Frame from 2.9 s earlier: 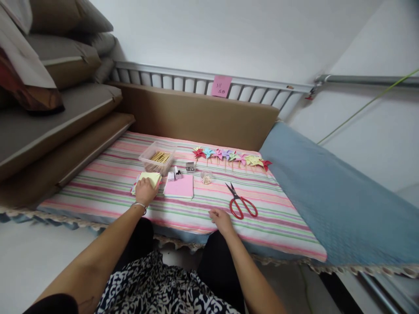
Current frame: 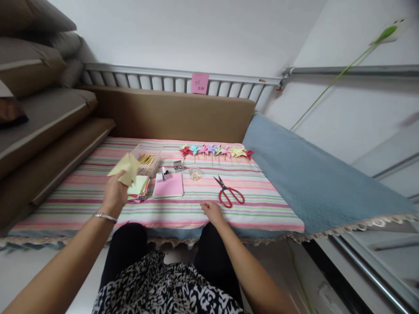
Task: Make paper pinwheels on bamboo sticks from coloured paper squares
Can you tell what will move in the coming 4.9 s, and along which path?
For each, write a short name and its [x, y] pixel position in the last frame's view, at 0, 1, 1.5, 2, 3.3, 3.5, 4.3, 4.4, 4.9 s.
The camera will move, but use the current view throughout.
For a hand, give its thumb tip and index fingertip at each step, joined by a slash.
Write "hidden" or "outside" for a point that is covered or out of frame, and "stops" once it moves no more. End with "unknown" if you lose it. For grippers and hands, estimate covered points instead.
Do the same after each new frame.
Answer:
pale yellow paper square: [126, 168] [178, 190] [167, 175] hidden [159, 162] [161, 163] stops
red-handled scissors: [227, 190] [227, 190] [227, 190] [225, 191] [178, 186] stops
left hand: [129, 172]/[134, 169] [173, 193]/[176, 190] [168, 174]/[165, 171] unknown
right hand: [201, 205]/[200, 207] [185, 188]/[184, 192] [225, 191]/[225, 186] [226, 193]/[228, 187] [170, 185]/[171, 186] [172, 185]/[172, 186] [171, 187]/[172, 188] stops

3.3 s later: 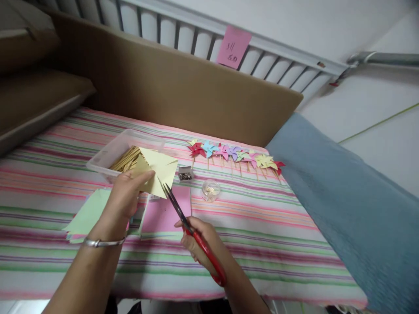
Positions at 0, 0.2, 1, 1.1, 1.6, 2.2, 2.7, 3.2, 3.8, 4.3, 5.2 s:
pale yellow paper square: [157, 170] [161, 173] [163, 175] [164, 175] [164, 175] [144, 168] [186, 212] [200, 199] [166, 180] [159, 181] [159, 181]
red-handled scissors: [191, 229] [192, 229] [190, 228] [190, 227] [189, 226] [196, 227] [218, 206] [226, 206] [207, 212] [195, 228] [192, 230]
left hand: [156, 172]/[154, 167] [161, 175]/[157, 170] [164, 177]/[162, 174] [165, 177]/[163, 174] [164, 177]/[162, 174] [147, 169]/[144, 163] [188, 209]/[187, 208] [200, 197]/[201, 195] [169, 184]/[167, 181] [160, 185]/[160, 178] [160, 186]/[160, 179]
right hand: [177, 238]/[175, 228] [181, 235]/[178, 229] [176, 232]/[176, 228] [176, 232]/[175, 227] [175, 232]/[175, 228] [191, 237]/[181, 219] [207, 208]/[206, 195] [215, 204]/[219, 194] [193, 218]/[194, 201] [183, 234]/[181, 228] [179, 237]/[179, 234]

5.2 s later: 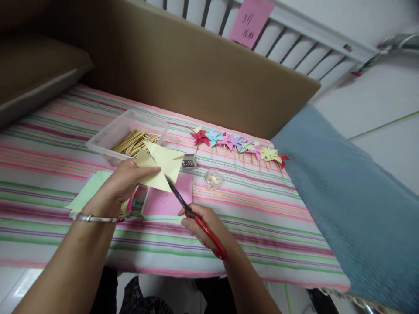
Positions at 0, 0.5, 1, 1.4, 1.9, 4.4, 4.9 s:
pale yellow paper square: [162, 166] [162, 166] [161, 166] [160, 165] [185, 202] [163, 169] [163, 168]
red-handled scissors: [193, 215] [192, 215] [191, 215] [192, 221] [229, 193] [194, 216] [193, 216]
left hand: [162, 170]/[163, 163] [163, 169]/[164, 163] [162, 170]/[163, 164] [161, 168]/[161, 162] [184, 202]/[186, 199] [164, 171]/[164, 167] [163, 171]/[164, 166]
right hand: [180, 221]/[180, 218] [179, 221]/[180, 220] [179, 221]/[180, 220] [187, 232]/[180, 220] [218, 197]/[217, 185] [181, 223]/[181, 219] [181, 223]/[181, 219]

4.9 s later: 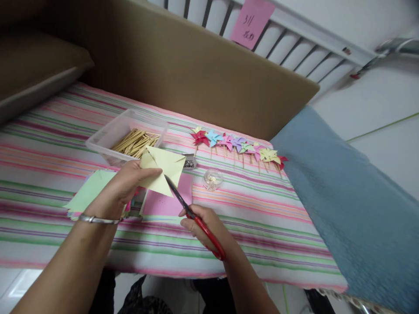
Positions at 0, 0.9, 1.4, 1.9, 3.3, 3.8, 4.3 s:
pale yellow paper square: [162, 168] [169, 175] [198, 208] [193, 189] [161, 170] stops
red-handled scissors: [192, 216] [224, 201] [221, 197] [220, 194] [193, 215] stops
left hand: [163, 171]/[164, 166] [170, 179]/[171, 174] [199, 206]/[199, 207] [201, 190]/[199, 183] [162, 173]/[161, 168] stops
right hand: [180, 223]/[181, 219] [213, 202]/[211, 190] [209, 205]/[210, 191] [208, 195]/[212, 184] [182, 222]/[181, 217] stops

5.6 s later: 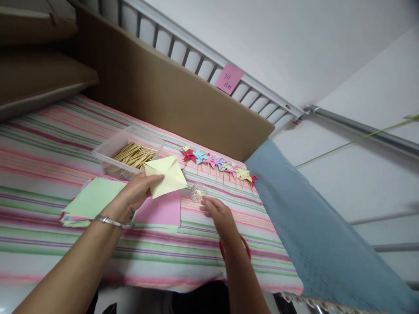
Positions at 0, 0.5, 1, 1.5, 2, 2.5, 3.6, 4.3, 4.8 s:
pale yellow paper square: [166, 175] [177, 182] [177, 186] [188, 179] [180, 187] [173, 181] [176, 188] stops
left hand: [166, 178]/[167, 172] [179, 182]/[180, 178] [182, 186]/[179, 181] [183, 188]/[179, 184] [179, 184]/[182, 183] [170, 183]/[172, 180] [179, 192]/[174, 187] [182, 196]/[178, 190] [181, 196]/[176, 189]
right hand: [206, 201]/[201, 199] [184, 191]/[183, 196] [183, 192]/[182, 197] [195, 188]/[193, 188] [183, 197]/[179, 194] [185, 198]/[180, 194] [177, 200]/[178, 202] [183, 195]/[183, 198] [181, 196]/[184, 193]

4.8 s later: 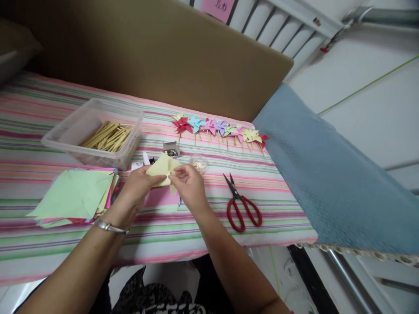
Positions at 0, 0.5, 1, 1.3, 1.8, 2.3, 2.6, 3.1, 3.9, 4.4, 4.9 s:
pale yellow paper square: [164, 170] [176, 184] [177, 174] [175, 170] [168, 169] [153, 162] [155, 163] [153, 164] [166, 168] [167, 170] [173, 175]
left hand: [169, 175]/[165, 168] [177, 187]/[172, 178] [172, 169]/[168, 165] [178, 174]/[177, 170] [169, 171]/[168, 168] [154, 164]/[150, 164] [157, 165]/[154, 162] [155, 165]/[152, 164] [169, 176]/[168, 172] [172, 176]/[171, 174] [172, 183]/[172, 180]
right hand: [171, 175]/[174, 170] [175, 185]/[176, 164] [180, 175]/[181, 161] [177, 171]/[183, 159] [175, 171]/[178, 159] [171, 183]/[161, 171] [170, 181]/[164, 178] [169, 182]/[163, 181] [172, 177]/[169, 178] [175, 176]/[173, 177] [177, 178]/[182, 155]

